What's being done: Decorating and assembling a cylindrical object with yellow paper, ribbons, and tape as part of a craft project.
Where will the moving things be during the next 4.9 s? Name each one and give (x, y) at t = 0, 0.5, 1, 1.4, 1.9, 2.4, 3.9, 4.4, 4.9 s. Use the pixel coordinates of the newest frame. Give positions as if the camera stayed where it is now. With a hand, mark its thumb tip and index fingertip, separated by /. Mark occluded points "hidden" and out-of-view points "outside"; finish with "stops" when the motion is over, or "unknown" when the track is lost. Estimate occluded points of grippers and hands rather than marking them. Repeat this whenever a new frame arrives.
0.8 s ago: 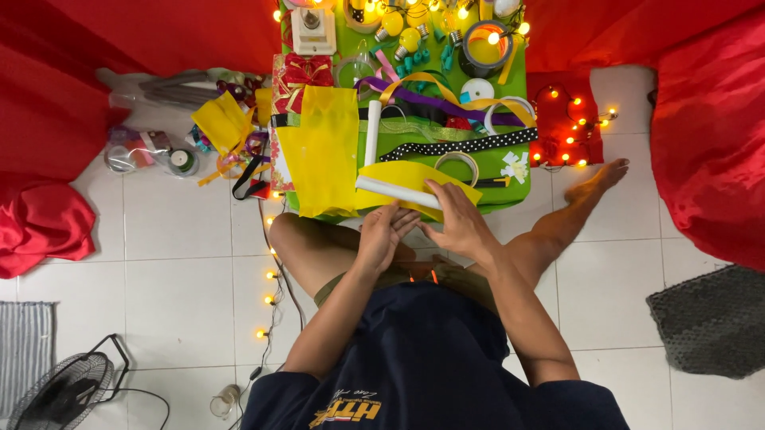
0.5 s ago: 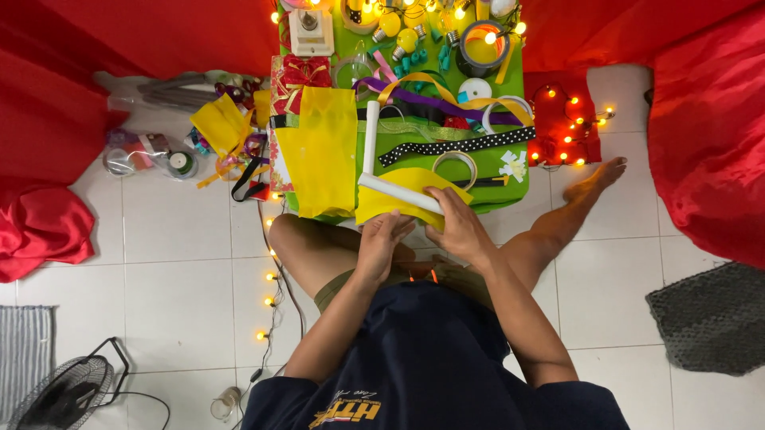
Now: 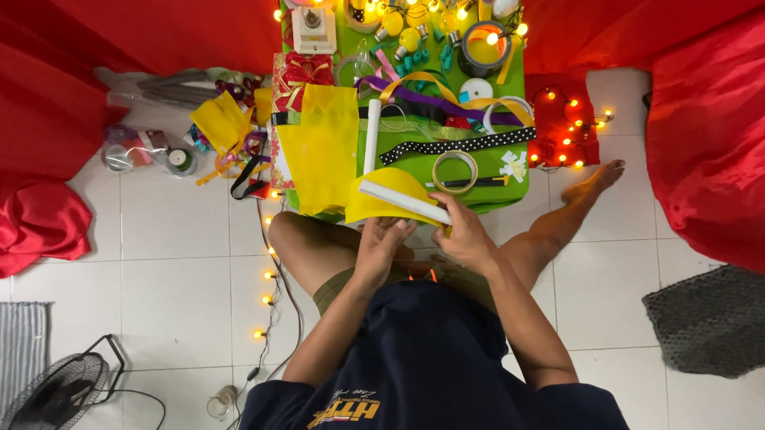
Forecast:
white paper tube: (405, 203) (397, 213) (395, 216) (399, 227) (390, 213) (398, 214) (403, 211) stops
yellow paper sheet: (392, 197) (388, 197) (390, 194) (398, 195) (410, 193) (402, 191) (406, 195) stops
left hand: (404, 226)/(393, 201) (389, 210)/(392, 202) (378, 216)/(382, 207) (376, 220)/(387, 213) (377, 214)/(379, 201) (380, 215)/(367, 196) (379, 215)/(375, 197) (371, 211)/(375, 193) (371, 211)/(375, 194)
right hand: (441, 233)/(430, 192) (436, 236)/(421, 205) (448, 224)/(450, 190) (443, 211)/(411, 219) (460, 213)/(452, 201) (448, 224)/(452, 205) (437, 234)/(438, 216) (446, 229)/(443, 216) (438, 237)/(443, 217)

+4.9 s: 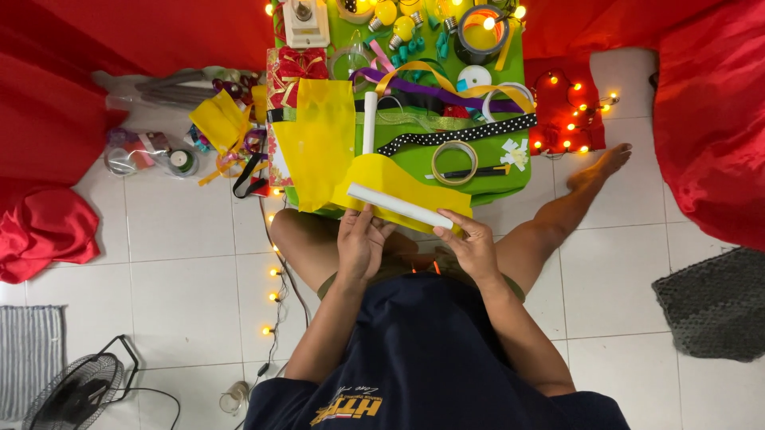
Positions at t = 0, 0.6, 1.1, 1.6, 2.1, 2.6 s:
right hand: (436, 232)/(440, 211) (431, 234)/(436, 211) (428, 234)/(429, 213) (473, 206)/(484, 194) (464, 212)/(452, 204) (466, 211)/(455, 205)

